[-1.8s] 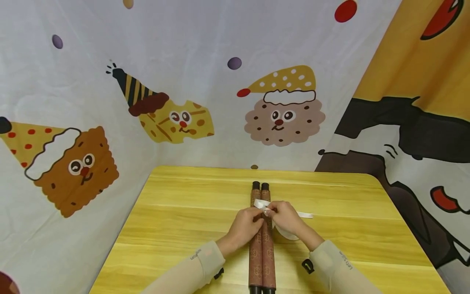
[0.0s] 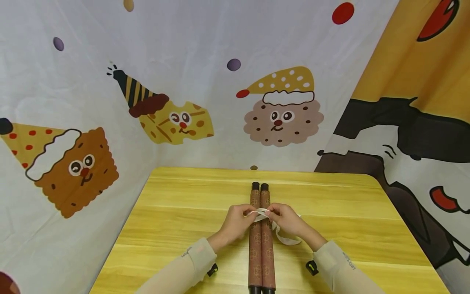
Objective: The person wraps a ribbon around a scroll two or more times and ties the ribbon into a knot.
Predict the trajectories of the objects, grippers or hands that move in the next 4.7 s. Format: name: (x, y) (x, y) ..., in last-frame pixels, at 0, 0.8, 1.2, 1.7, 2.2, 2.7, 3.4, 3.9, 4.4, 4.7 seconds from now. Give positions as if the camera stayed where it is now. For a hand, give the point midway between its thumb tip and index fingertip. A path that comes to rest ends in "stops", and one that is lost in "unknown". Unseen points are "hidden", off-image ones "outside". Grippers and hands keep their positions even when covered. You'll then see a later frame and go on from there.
white satin ribbon: (262, 213) (262, 214) (262, 215) (261, 217) (262, 220) (260, 222) stops
left hand: (259, 214) (258, 214) (257, 213) (250, 212) (233, 212) (214, 212) (203, 218) (192, 220) (188, 225) (190, 226)
right hand: (268, 215) (269, 215) (266, 226) (276, 227) (286, 225) (294, 224) (312, 225) (326, 227) (332, 229) (331, 229)

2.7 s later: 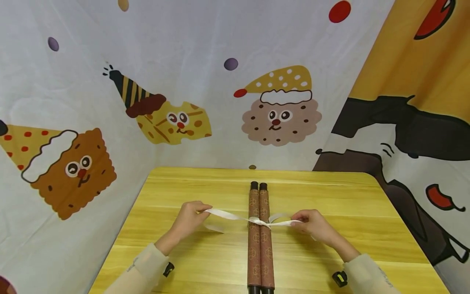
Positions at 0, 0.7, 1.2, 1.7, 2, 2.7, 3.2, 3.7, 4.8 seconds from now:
left hand: (213, 212) (201, 217) (190, 220) (187, 225) (188, 226) (228, 223) (246, 228) (246, 229) (245, 214)
right hand: (292, 224) (310, 224) (324, 226) (330, 227) (329, 228) (319, 226) (304, 229) (301, 233) (304, 234)

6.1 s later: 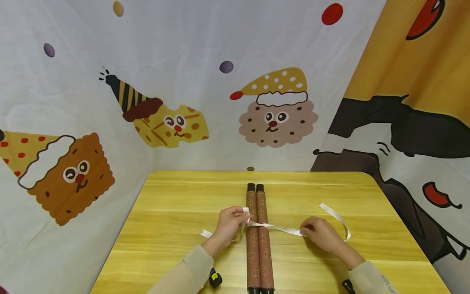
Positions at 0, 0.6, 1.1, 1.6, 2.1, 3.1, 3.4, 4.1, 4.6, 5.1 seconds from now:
right hand: (304, 231) (329, 211) (336, 211) (326, 210) (308, 205) (277, 201) (267, 203) (252, 208) (253, 207) (250, 214)

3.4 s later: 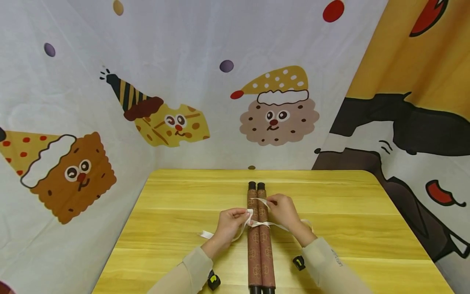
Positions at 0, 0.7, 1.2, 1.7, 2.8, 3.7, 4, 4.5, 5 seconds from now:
left hand: (251, 214) (249, 215) (250, 215) (252, 215) (244, 208) (240, 226) (241, 229) (254, 239) (274, 252)
right hand: (268, 202) (252, 206) (254, 205) (251, 213) (252, 214) (253, 212) stops

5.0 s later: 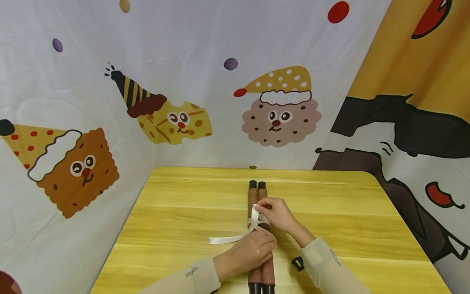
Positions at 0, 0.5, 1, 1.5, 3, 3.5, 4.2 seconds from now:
left hand: (276, 250) (280, 257) (271, 246) (253, 217) stops
right hand: (256, 208) (256, 211) (255, 211) (255, 215) (258, 241) (280, 242) (301, 248)

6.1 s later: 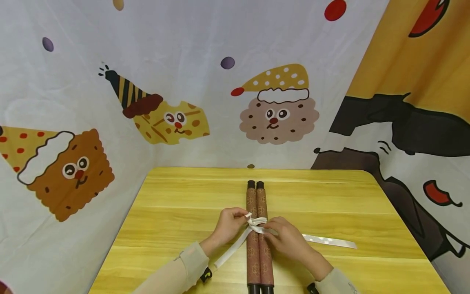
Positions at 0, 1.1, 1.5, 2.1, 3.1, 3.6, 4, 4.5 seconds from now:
right hand: (266, 233) (271, 228) (275, 227) (265, 231) (272, 225) (276, 225) (274, 224) (270, 220)

